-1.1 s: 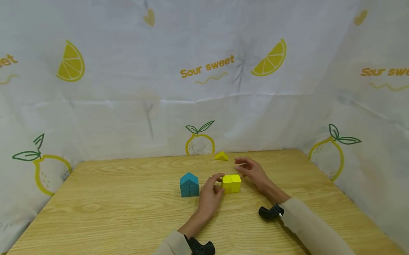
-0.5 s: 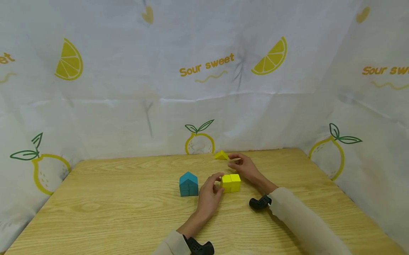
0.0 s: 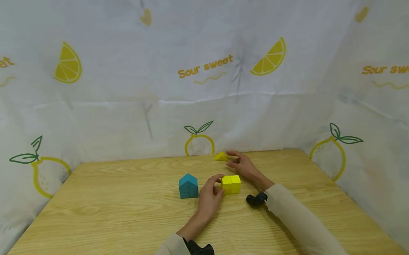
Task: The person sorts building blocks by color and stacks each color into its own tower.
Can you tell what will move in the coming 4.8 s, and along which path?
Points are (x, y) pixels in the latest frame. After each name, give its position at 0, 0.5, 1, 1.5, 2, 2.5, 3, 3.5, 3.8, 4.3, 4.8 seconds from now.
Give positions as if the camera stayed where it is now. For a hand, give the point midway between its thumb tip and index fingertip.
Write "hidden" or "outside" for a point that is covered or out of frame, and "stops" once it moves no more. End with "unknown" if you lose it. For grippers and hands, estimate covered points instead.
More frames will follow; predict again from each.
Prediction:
yellow triangular block: (221, 157) (221, 157) (221, 160) (223, 163) (223, 166) (224, 165) (226, 165) (227, 166) (229, 172) (230, 177) (230, 177)
right hand: (232, 158) (227, 158) (228, 161) (229, 162) (229, 166) (231, 164) (234, 165) (236, 166) (237, 171) (238, 175) (238, 177)

